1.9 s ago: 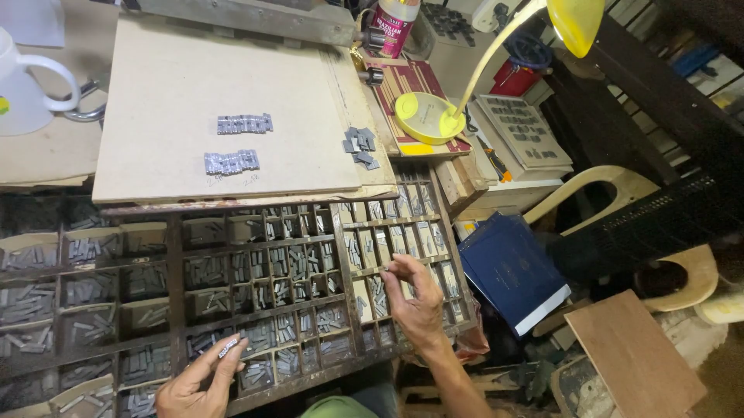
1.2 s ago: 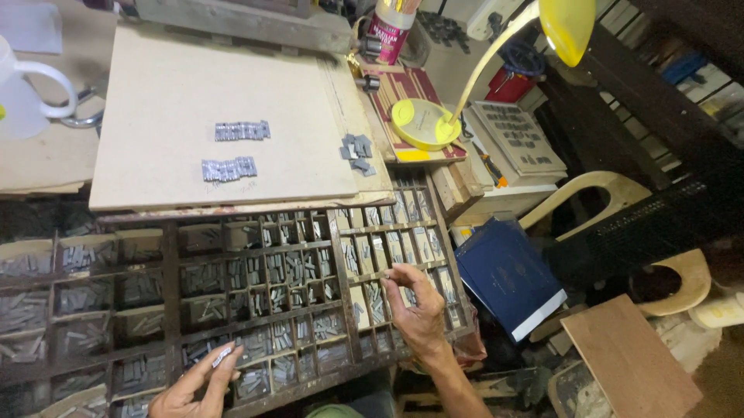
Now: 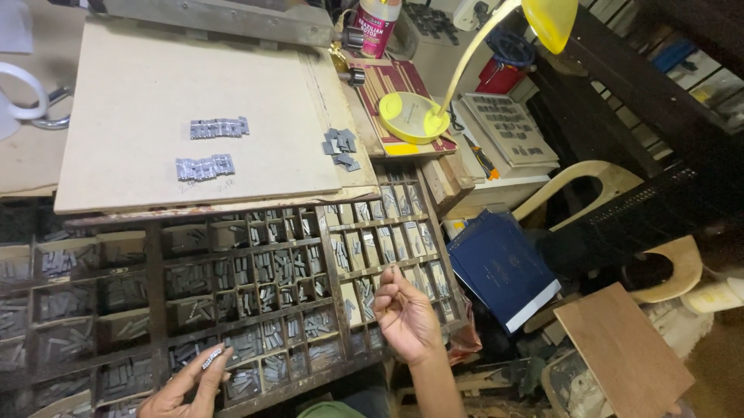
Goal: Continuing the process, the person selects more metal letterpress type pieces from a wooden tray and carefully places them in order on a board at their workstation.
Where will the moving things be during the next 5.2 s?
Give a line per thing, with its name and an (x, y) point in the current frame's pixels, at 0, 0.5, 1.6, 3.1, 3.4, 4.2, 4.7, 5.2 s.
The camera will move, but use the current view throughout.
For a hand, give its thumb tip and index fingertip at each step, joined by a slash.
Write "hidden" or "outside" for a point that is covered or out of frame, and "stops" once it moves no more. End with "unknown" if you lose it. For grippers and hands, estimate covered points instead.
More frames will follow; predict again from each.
short row of metal type pieces: (213, 356) (219, 354) (289, 370) (261, 367) (252, 370) (278, 370) (274, 365) (284, 367)
left hand: (226, 351)/(222, 343) (227, 352)/(228, 344) (293, 376)/(295, 352) (269, 362)/(272, 346) (262, 363)/(267, 353) (283, 373)/(290, 358) (281, 372)/(287, 356) (285, 375)/(295, 354)
right hand: (394, 275)/(390, 269) (393, 276)/(393, 273) (299, 374)/(292, 360) (401, 223)/(397, 225) (404, 209)/(403, 208) (306, 369)/(299, 356) (325, 316)/(322, 317) (319, 343)/(309, 340)

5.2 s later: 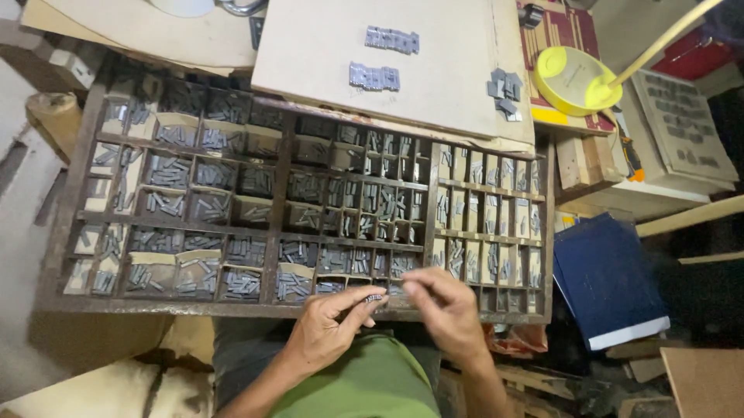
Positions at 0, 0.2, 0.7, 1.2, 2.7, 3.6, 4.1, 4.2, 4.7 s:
short row of metal type pieces: (373, 298) (376, 301) (375, 305) (353, 292) (375, 302) (340, 284) (347, 315) (339, 315) (318, 316)
left hand: (374, 306)/(385, 291) (375, 309)/(386, 292) (374, 311)/(384, 298) (360, 296)/(370, 288) (373, 312)/(382, 287) (346, 292)/(351, 279) (351, 320)/(361, 320) (344, 319)/(355, 316) (321, 319)/(332, 308)
right hand: (409, 289)/(400, 283) (387, 315)/(383, 294) (390, 307)/(386, 303) (454, 263)/(448, 253) (380, 311)/(375, 295) (449, 316)/(442, 314) (389, 286)/(388, 282) (363, 282)/(360, 275) (360, 288)/(357, 278)

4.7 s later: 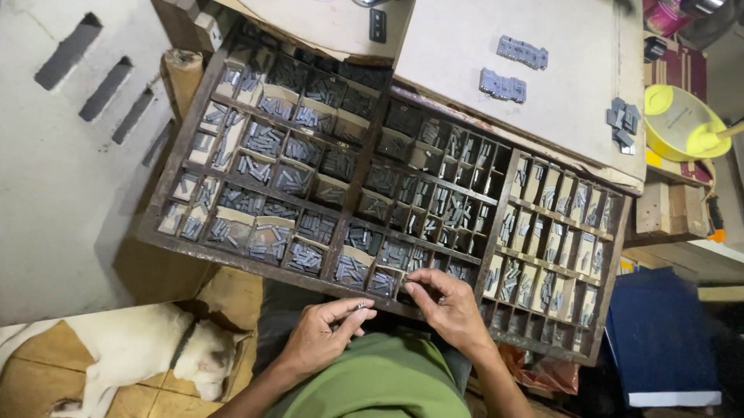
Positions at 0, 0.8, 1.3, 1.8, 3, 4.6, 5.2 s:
short row of metal type pieces: (362, 307) (357, 304) (362, 301) (375, 316) (360, 303) (340, 316) (390, 315)
left hand: (365, 310)/(375, 302) (362, 309)/(369, 301) (366, 309)/(376, 299) (386, 320)/(395, 315) (360, 311)/(373, 295) (346, 340)/(360, 303) (391, 323)/(402, 300)
right hand: (408, 289)/(405, 279) (410, 286)/(408, 269) (426, 305)/(446, 278) (399, 293)/(400, 285) (389, 288)/(381, 281) (594, 276)/(590, 271) (406, 328)/(401, 310)

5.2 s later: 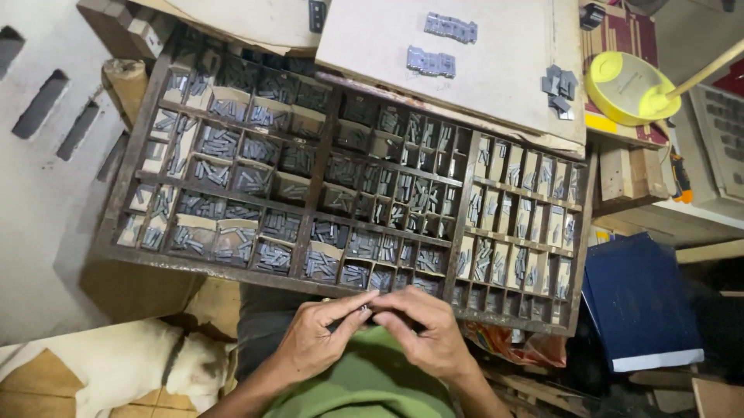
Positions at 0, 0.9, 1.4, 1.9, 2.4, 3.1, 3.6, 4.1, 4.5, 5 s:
row of silver metal type pieces: (443, 65) (443, 65) (443, 65) (443, 65) (443, 65) (466, 99) (481, 107) (479, 124) (404, 276) (390, 306)
left hand: (366, 316)/(377, 292) (353, 300)/(349, 255) (296, 251)/(279, 200) (300, 254)/(283, 211) (316, 251)/(309, 213) (333, 251)/(337, 220) (331, 250)/(330, 215) (382, 226)/(370, 179) (394, 306)/(400, 261) (392, 313)/(398, 297)
right hand: (380, 319)/(374, 302) (469, 248)/(461, 245) (521, 203)/(520, 197) (511, 282)/(507, 271) (524, 218)/(530, 199) (447, 107)/(446, 99) (471, 122)/(470, 83) (472, 142)/(475, 116) (395, 290)/(398, 270) (399, 317)/(396, 300)

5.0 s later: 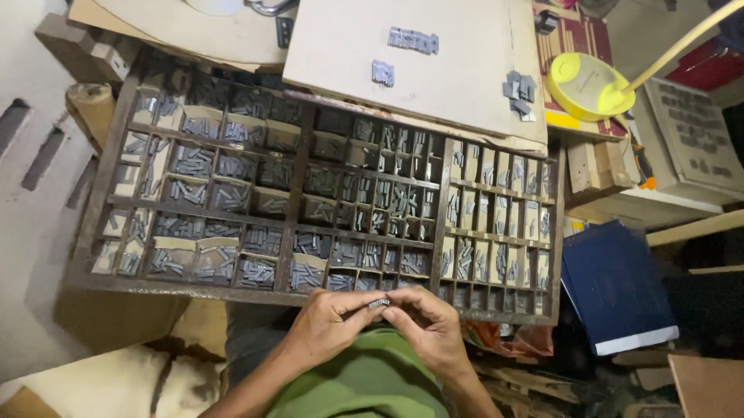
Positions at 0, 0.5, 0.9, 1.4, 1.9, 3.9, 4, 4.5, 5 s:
row of silver metal type pieces: (379, 303) (378, 305) (374, 307) (350, 303) (339, 304) (338, 302) (339, 298) (365, 296) (362, 301)
left hand: (382, 311)/(387, 294) (377, 311)/(390, 295) (375, 313)/(382, 303) (353, 310)/(360, 301) (347, 304)/(353, 302) (352, 304)/(356, 296) (351, 302)/(356, 293) (363, 302)/(375, 285) (363, 306)/(371, 287)
right hand: (388, 315)/(385, 297) (385, 313)/(383, 301) (395, 306)/(391, 306) (453, 268)/(451, 261) (457, 275)/(458, 268) (453, 194)/(448, 188) (464, 170)/(462, 164) (383, 300)/(376, 287) (368, 307)/(365, 292)

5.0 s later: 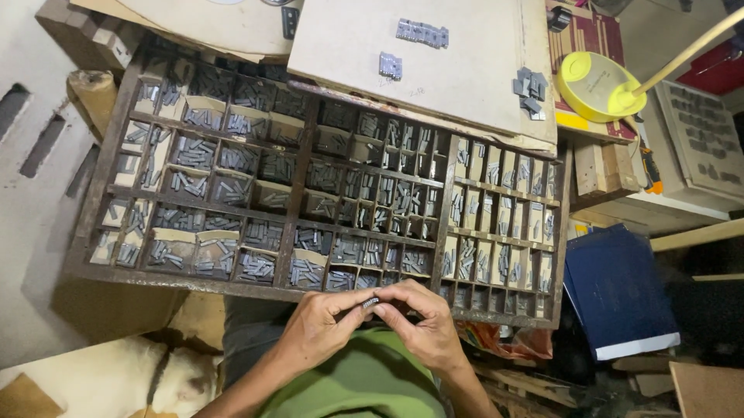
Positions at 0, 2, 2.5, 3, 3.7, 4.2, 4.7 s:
row of silver metal type pieces: (370, 303) hidden hidden (325, 307) (357, 338) (332, 316) (333, 312)
right hand: (376, 309)/(373, 294) (547, 246)/(563, 236) (513, 279)/(543, 259) (506, 280)/(532, 263) (259, 267)/(264, 277) (289, 246)/(284, 228) (339, 320)/(332, 303)

